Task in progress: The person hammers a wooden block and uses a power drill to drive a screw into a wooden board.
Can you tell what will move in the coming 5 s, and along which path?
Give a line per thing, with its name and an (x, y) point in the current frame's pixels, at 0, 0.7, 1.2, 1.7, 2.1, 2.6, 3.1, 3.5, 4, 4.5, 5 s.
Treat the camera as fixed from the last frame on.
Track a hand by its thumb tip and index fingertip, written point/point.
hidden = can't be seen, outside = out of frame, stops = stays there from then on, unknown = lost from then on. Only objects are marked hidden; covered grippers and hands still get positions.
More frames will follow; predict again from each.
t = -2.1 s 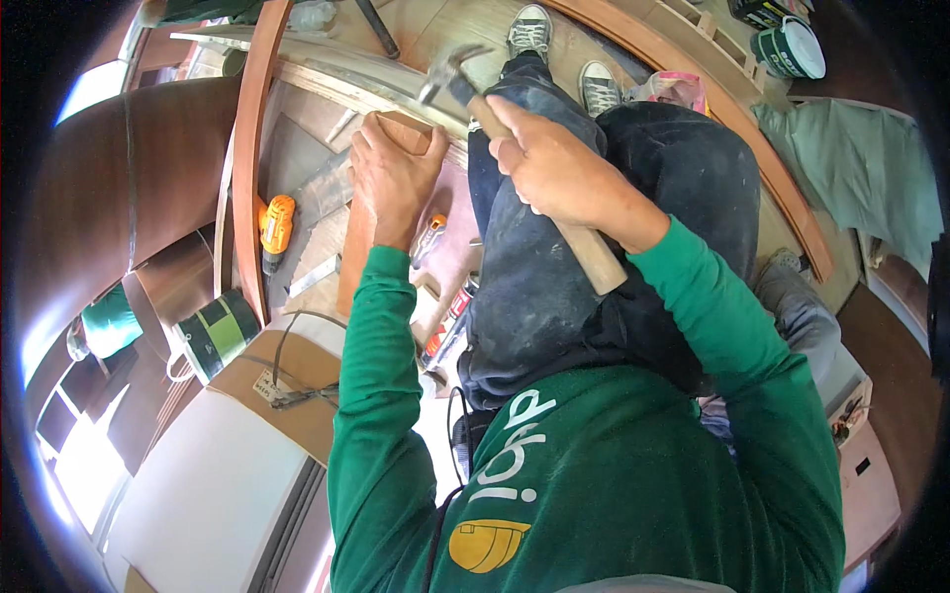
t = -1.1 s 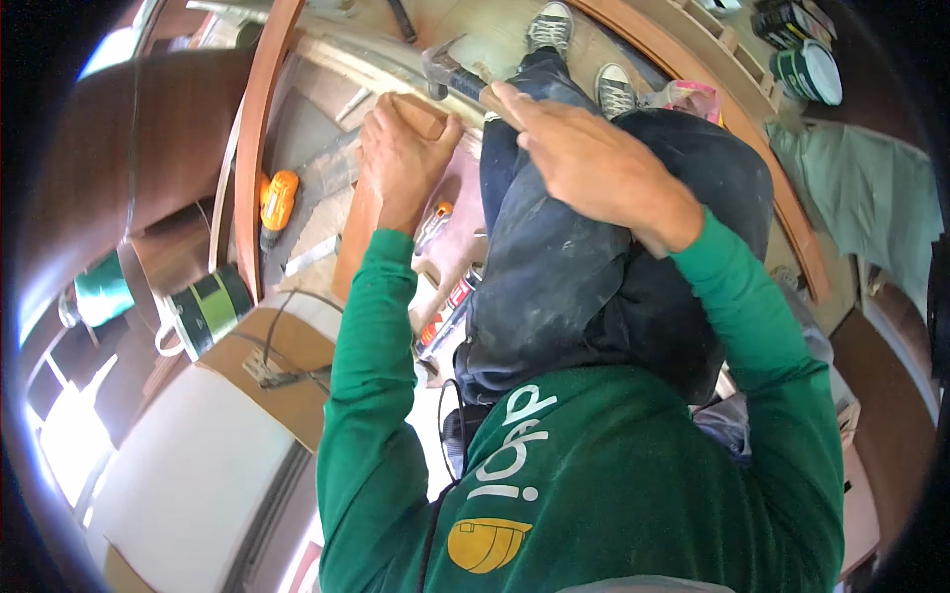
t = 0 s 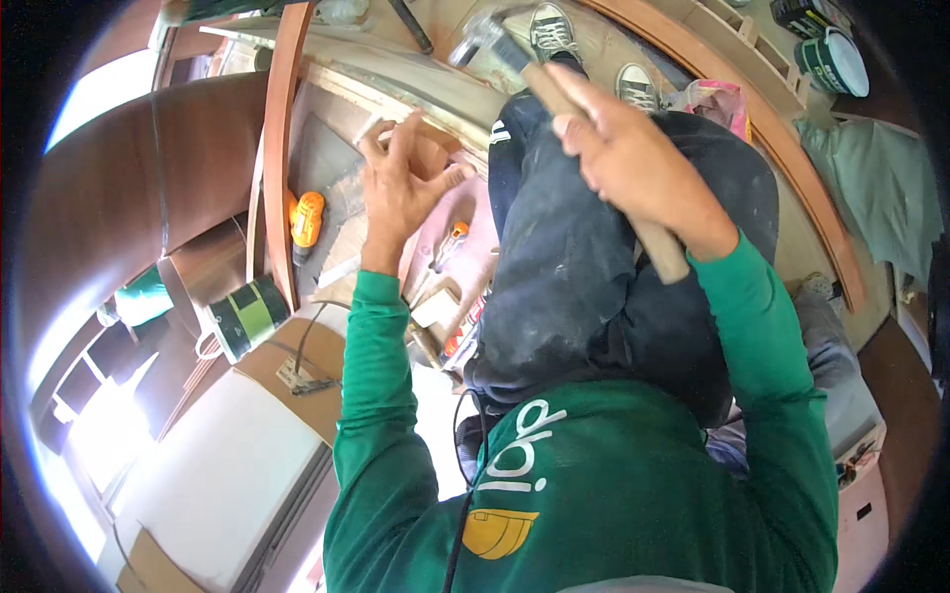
claw hammer with wooden handle: (579, 133) (529, 181) (591, 158) (628, 144) (656, 132) (577, 170) (535, 194) (527, 176) (480, 150) (474, 146) (521, 150)
short reddish wooden board with end block: (398, 208) (407, 202) (406, 204) (407, 200) (403, 202) (409, 199) (397, 201) (391, 224) (392, 232) (398, 234) (399, 224)
left hand: (462, 164)/(413, 115) (466, 149)/(426, 129) (457, 155)/(426, 127) (402, 122)/(413, 131) (361, 143)/(356, 144) (387, 143)/(387, 140) (403, 130)/(400, 125) (394, 136)/(384, 129) (402, 138)/(381, 127) (406, 129)/(383, 125) (407, 123)/(391, 115)
right hand: (555, 125)/(550, 79) (510, 164)/(512, 122) (568, 141)/(563, 97) (616, 109)/(600, 81) (654, 100)/(629, 69) (571, 167)/(565, 117) (520, 180)/(515, 128) (495, 171)/(502, 127) (508, 162)/(447, 119) (513, 149)/(435, 122) (547, 169)/(488, 116)

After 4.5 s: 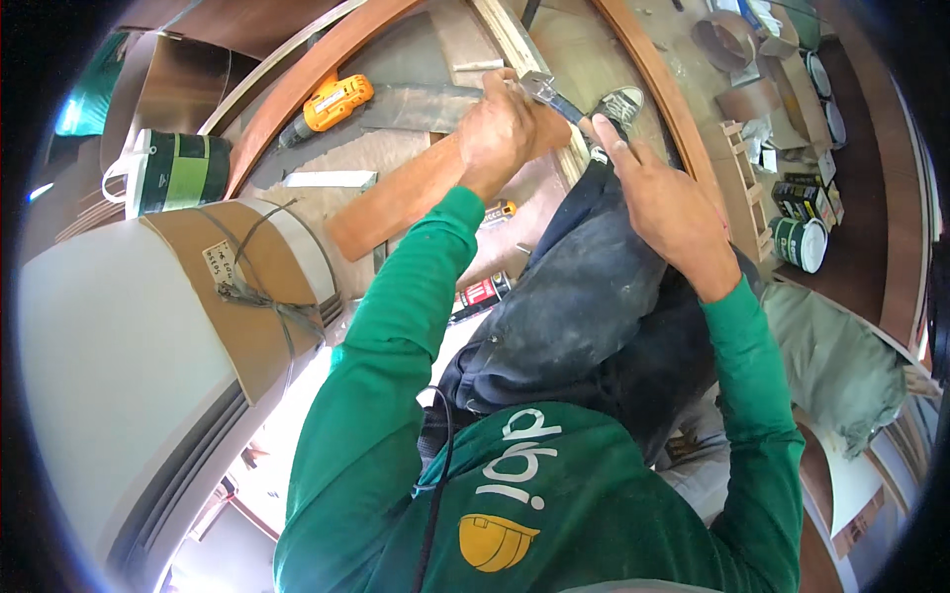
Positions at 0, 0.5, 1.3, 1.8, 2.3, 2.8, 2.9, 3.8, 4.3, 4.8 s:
claw hammer with wooden handle: (612, 156) (665, 187) (651, 353) (677, 273) (650, 255) (630, 249) (636, 251) (673, 300) (678, 296) (679, 288)
short reddish wooden board with end block: (442, 175) (447, 168) (468, 206) (459, 192) (462, 196) (458, 198) (459, 196) (458, 198) (459, 166) (449, 171)
left hand: (523, 95)/(502, 76) (526, 92)/(509, 75) (531, 190)/(527, 165) (560, 168)/(523, 149) (565, 173)/(524, 162) (564, 169)/(527, 158) (563, 170)/(527, 158) (544, 155)/(527, 137) (519, 111)/(513, 103) (534, 111)/(520, 93)
right hand: (635, 179)/(604, 117) (667, 211)/(667, 151) (643, 354)/(665, 313) (676, 223)/(678, 188) (635, 204)/(639, 173) (617, 210)/(625, 170) (623, 206)/(632, 168) (677, 270)/(692, 234) (679, 266)/(694, 236) (676, 261)/(696, 232)

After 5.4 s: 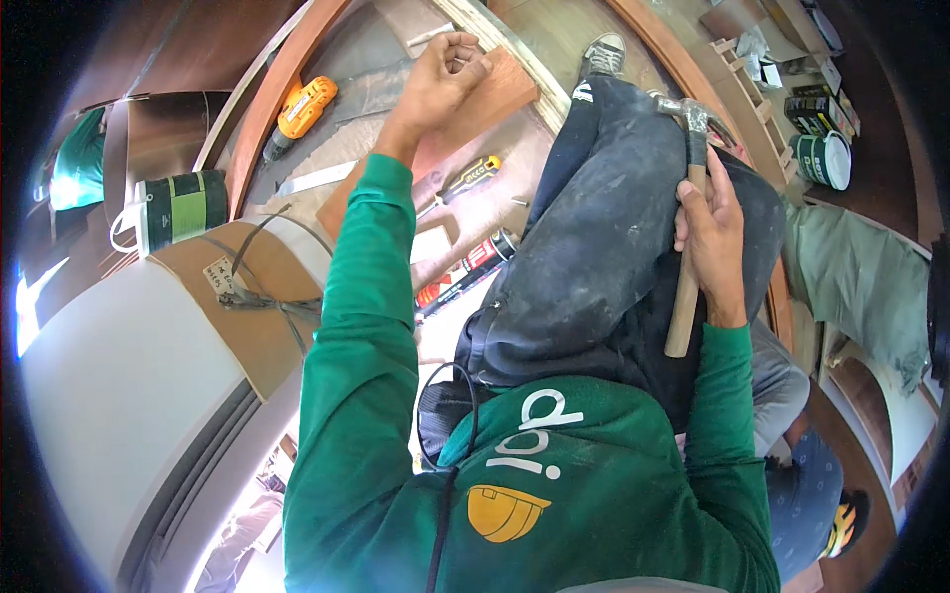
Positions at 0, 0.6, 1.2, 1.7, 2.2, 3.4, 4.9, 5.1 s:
claw hammer with wooden handle: (695, 219) (704, 224) (704, 221) (669, 181) (665, 187) (688, 199) (658, 209) (686, 203)
short reddish wooden board with end block: (423, 144) (423, 144) (423, 144) (423, 144) (423, 144) (423, 144) (550, 136) (577, 162)
small metal nail: (518, 202) hidden hidden (472, 79) (468, 64) hidden hidden hidden
left hand: (491, 65)/(472, 40) (510, 212)/(521, 198) (485, 110)/(472, 120) (473, 87)/(466, 79) (461, 62)/(462, 57) (438, 72)/(435, 63) (444, 60)/(443, 60) (433, 100)/(447, 98)
right hand: (682, 183)/(704, 150) (689, 186)/(710, 153) (692, 188)/(708, 146) (648, 158)/(660, 108) (646, 154)/(658, 111) (671, 182)/(683, 131) (592, 169)/(603, 119) (640, 179)/(647, 124)

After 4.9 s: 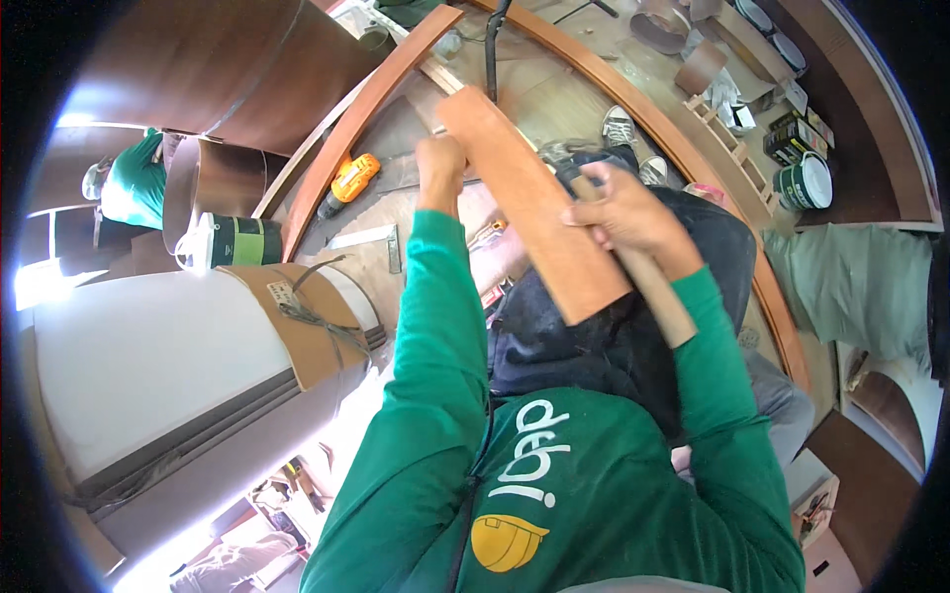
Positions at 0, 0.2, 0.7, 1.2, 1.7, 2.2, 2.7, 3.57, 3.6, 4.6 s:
claw hammer with wooden handle: (623, 245) (648, 237) (675, 227) (509, 269) (631, 243) (623, 211) (631, 219) (628, 228) (628, 228) (566, 162)
short reddish wooden board with end block: (534, 200) (557, 218) (585, 195) (432, 185) (440, 231) (433, 217) (441, 225) stops
left hand: (458, 147)/(458, 148) (450, 180)/(462, 179) (464, 151)/(472, 150) (409, 131)/(402, 124) (445, 195)/(450, 175) (437, 188)/(436, 164) (410, 184)/(405, 176) (482, 176)/(479, 174) (483, 177)/(479, 175) (491, 184)/(479, 190)
right hand: (563, 218)/(574, 182) (604, 223)/(611, 180) (640, 218)/(648, 182) (489, 230)/(502, 204) (605, 220)/(611, 198) (598, 200)/(606, 166) (611, 206)/(613, 197) (606, 217)/(607, 211) (605, 217)/(607, 210) (566, 171)/(543, 144)

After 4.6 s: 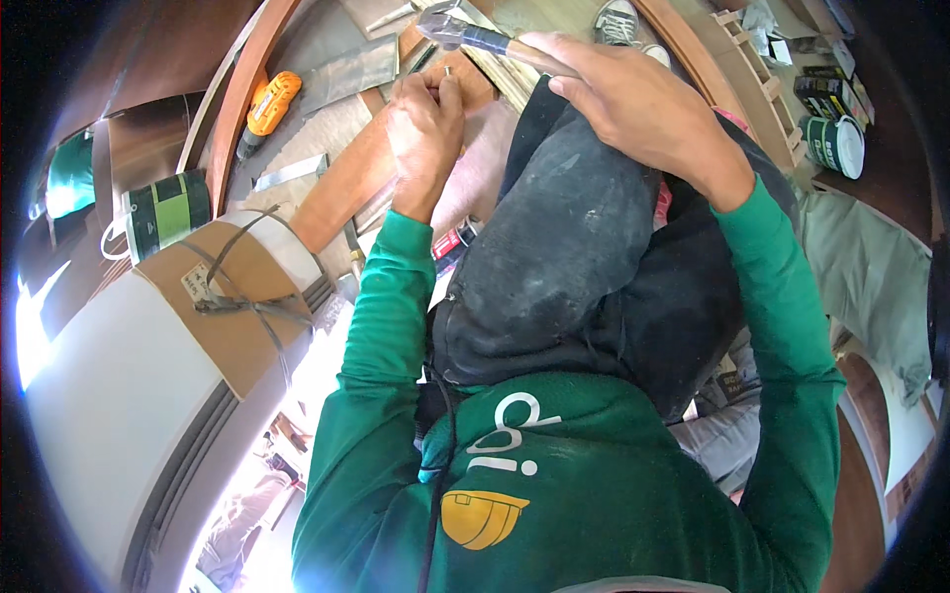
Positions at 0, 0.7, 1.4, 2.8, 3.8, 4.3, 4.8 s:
claw hammer with wooden handle: (564, 70) (531, 62) (561, 68) (547, 81) (645, 252) (636, 255) (673, 324)
short reddish wooden board with end block: (383, 151) (383, 151) (383, 151) (383, 151) (389, 137) (414, 149) (319, 159)
left hand: (454, 88)/(438, 96) (455, 85)/(442, 90) (452, 85)/(440, 90) (455, 85)/(443, 91) (477, 102)/(440, 46) (426, 77)/(428, 69) (223, 41)/outside
right hand: (563, 83)/(530, 40) (546, 80)/(500, 43) (567, 82)/(526, 35) (560, 91)/(504, 51) (634, 251)/(631, 215) (619, 261)/(630, 243) (697, 227)/(713, 160)

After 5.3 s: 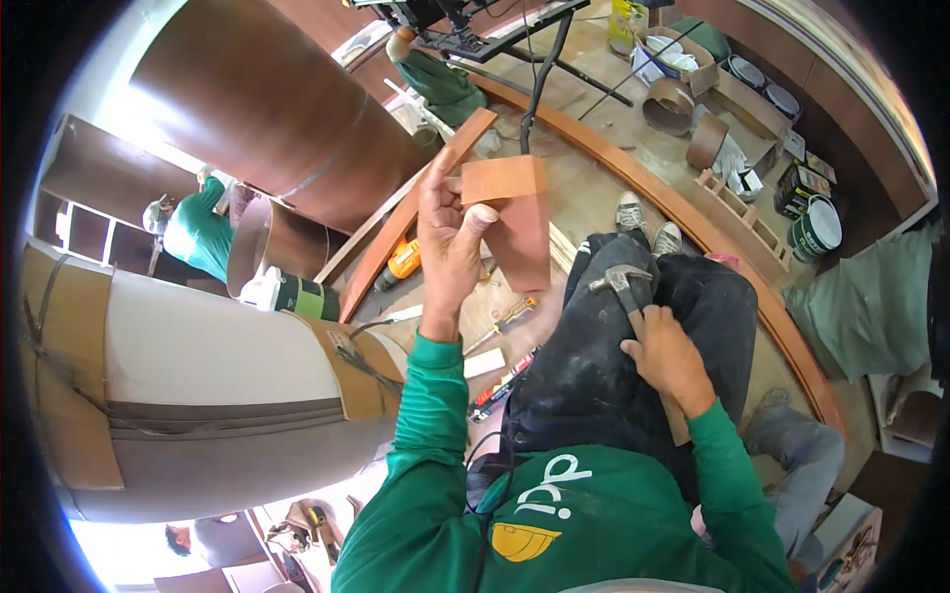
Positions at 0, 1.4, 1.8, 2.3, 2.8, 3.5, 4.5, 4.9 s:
claw hammer with wooden handle: (649, 344) (617, 157) (621, 160) (618, 169) (550, 186) (580, 165) (618, 167) (627, 222)
short reddish wooden board with end block: (512, 219) (485, 227) (486, 225) (476, 220) (476, 227) (474, 217) (469, 205) (524, 249)
left hand: (495, 203)/(455, 152) (514, 228)/(479, 194) (511, 225)/(478, 193) (510, 211)/(449, 169) (513, 203)/(446, 159) (486, 195)/(428, 160) (444, 137)/(424, 117) (524, 198)/(521, 213)
right hand: (628, 339)/(645, 319) (628, 184)/(563, 121) (628, 189)/(569, 125) (630, 184)/(567, 127) (577, 189)/(507, 150) (587, 165)/(529, 121) (603, 172)/(601, 115) (607, 221)/(598, 191)

